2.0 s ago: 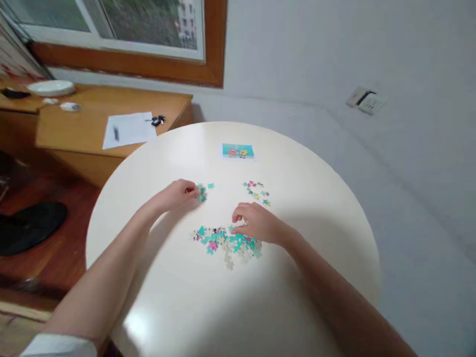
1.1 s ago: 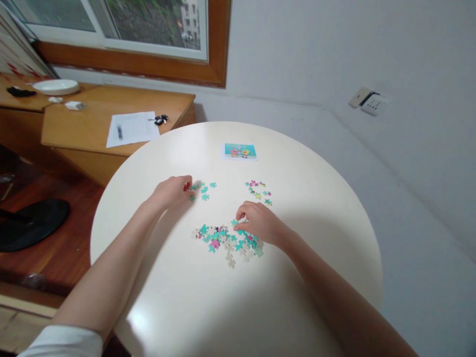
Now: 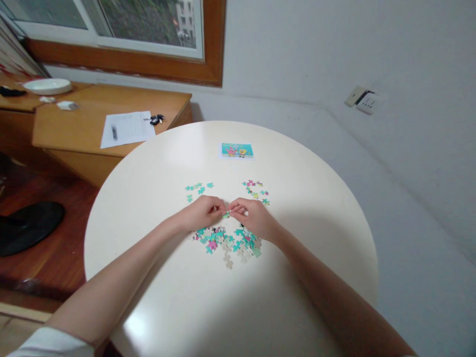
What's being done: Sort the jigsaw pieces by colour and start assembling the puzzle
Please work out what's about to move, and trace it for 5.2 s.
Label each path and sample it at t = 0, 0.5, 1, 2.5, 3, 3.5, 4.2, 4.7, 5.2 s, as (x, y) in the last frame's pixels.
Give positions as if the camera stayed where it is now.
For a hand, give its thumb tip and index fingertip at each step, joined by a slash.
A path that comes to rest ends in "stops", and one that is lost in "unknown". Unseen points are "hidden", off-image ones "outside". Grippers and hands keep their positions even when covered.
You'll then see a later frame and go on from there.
teal jigsaw piece: (228, 212) (218, 197) (214, 193) hidden hidden hidden hidden (213, 196) (213, 196)
black and white jigsaw piece: (242, 225) (242, 225) (242, 223) (241, 214) (274, 188) (273, 189) hidden hidden (274, 191)
left hand: (223, 211)/(220, 220) (216, 200)/(210, 207) (211, 195)/(209, 200) (210, 196)/(206, 202) (210, 195)/(205, 203) (212, 195)/(206, 203) (215, 211)/(210, 214) (206, 240)/(205, 234) (209, 236)/(207, 232)
right hand: (231, 214)/(228, 214) (241, 211)/(240, 213) (244, 226)/(244, 221) (243, 216)/(240, 214) (274, 186)/(273, 187) (273, 188)/(273, 185) (270, 186)/(267, 187) (261, 191)/(255, 192) (231, 215)/(227, 216)

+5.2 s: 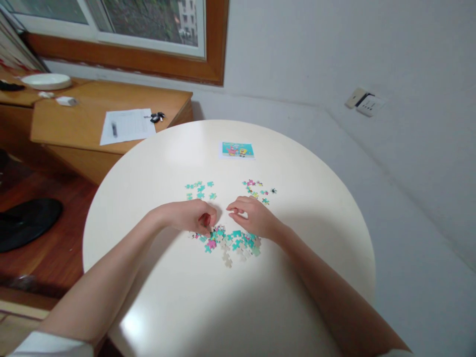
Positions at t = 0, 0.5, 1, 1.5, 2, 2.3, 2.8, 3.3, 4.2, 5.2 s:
teal patterned jigsaw piece: hidden (220, 228) (222, 229) (224, 210) (271, 194) (274, 199) stops
left hand: (208, 234)/(206, 230) (207, 221)/(211, 227) (210, 217)/(209, 224) (222, 211)/(215, 216) (224, 213)/(213, 217) (223, 214)/(212, 217) (224, 214)/(211, 217) (224, 214)/(212, 217) (223, 214)/(212, 217) (232, 213)/(226, 220)
right hand: (231, 214)/(227, 215) (222, 233)/(218, 227) (222, 236)/(222, 233) (226, 213)/(232, 221) (271, 192)/(277, 201) (275, 198)/(281, 205) (278, 196)/(285, 203) (248, 228)/(250, 219) (249, 224)/(247, 219) (238, 212)/(228, 209)

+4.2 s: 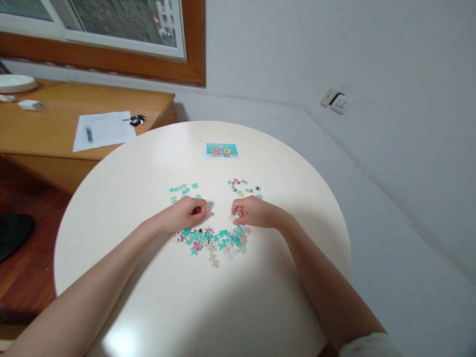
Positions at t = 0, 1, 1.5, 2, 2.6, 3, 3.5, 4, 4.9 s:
teal jigsaw piece: hidden (220, 211) (207, 200) (182, 185) (165, 183) stops
yellow jigsaw piece: hidden hidden hidden hidden hidden hidden (233, 223) (231, 214) (255, 186)
left hand: (209, 215)/(198, 219) (217, 213)/(212, 221) (205, 199)/(199, 209) (180, 183)/(177, 191) (165, 181)/(162, 189) (165, 181)/(162, 190) (164, 181)/(162, 188) (181, 182)/(177, 190) (211, 205)/(204, 216)
right hand: (236, 223)/(234, 218) (223, 212)/(214, 210) (233, 219)/(233, 218) (234, 228)/(235, 223) (232, 223)/(237, 222) (234, 230)/(234, 223) (235, 227)/(235, 223) (232, 211)/(232, 218) (252, 183)/(254, 186)

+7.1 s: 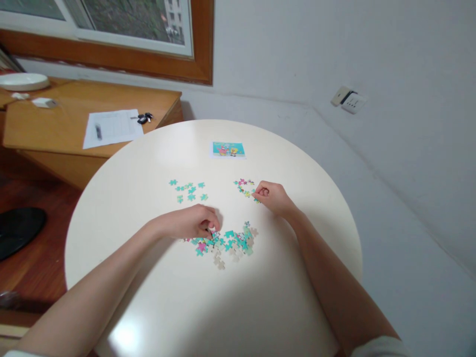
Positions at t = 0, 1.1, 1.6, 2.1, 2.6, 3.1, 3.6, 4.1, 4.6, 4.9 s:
multicoloured jigsaw piece: (213, 231) (222, 218) (223, 214) (272, 188) (276, 183) stops
left hand: (213, 236)/(213, 238) (220, 218)/(216, 220) (224, 215)/(217, 218) (224, 225)/(211, 226) (220, 238)/(209, 231) (221, 237)/(209, 232) (222, 236)/(211, 233) (222, 234)/(212, 232) (226, 231)/(218, 226) (220, 227)/(214, 228)
right hand: (253, 195)/(257, 198) (235, 204)/(238, 210) (225, 216)/(229, 223) (275, 186)/(279, 195) (279, 182)/(278, 190) stops

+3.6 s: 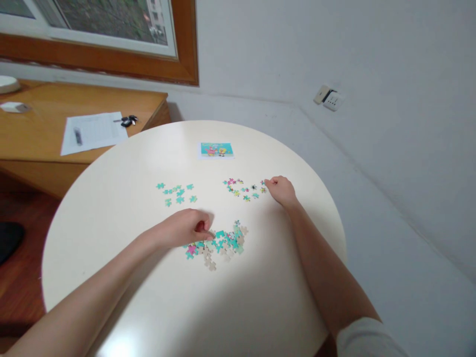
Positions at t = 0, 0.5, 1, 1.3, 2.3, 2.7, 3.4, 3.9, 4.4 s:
teal jigsaw piece: hidden hidden hidden (207, 227) (212, 212) (214, 209) (159, 186) (152, 194) (152, 198)
left hand: (213, 237)/(201, 235) (213, 235)/(203, 234) (216, 231)/(209, 227) (210, 228)/(205, 229) (209, 209)/(203, 219) (208, 209)/(205, 217) (156, 184)/(150, 193) (152, 193)/(142, 201) (147, 194)/(140, 196)
right hand: (265, 181)/(268, 190) (268, 180)/(268, 189) (268, 179)/(267, 188) (268, 180)/(267, 188) (267, 178)/(269, 187) (244, 181)/(249, 191) (221, 209)/(226, 216) (222, 214)/(226, 220) (226, 230)/(230, 228)

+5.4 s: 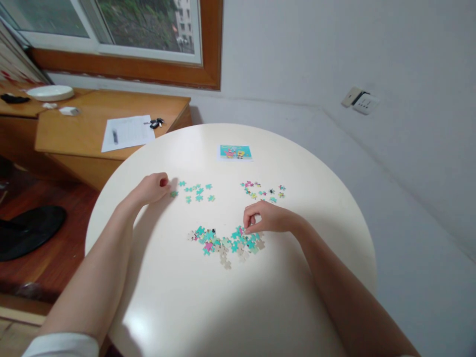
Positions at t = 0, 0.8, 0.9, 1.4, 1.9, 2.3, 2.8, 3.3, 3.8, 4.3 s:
pale patterned jigsaw piece: (245, 229) (246, 214) (246, 212) (250, 206) (282, 192) (282, 200) stops
left hand: (168, 187)/(164, 187) (174, 182)/(170, 188) stops
right hand: (245, 233)/(248, 232) (242, 216)/(248, 214) (243, 214)/(248, 212) (249, 206)/(248, 207) (280, 193)/(282, 192) (281, 203)/(282, 201) (281, 203)/(284, 202) (258, 212)/(260, 211) (250, 227)/(246, 222) (250, 224)/(249, 224)

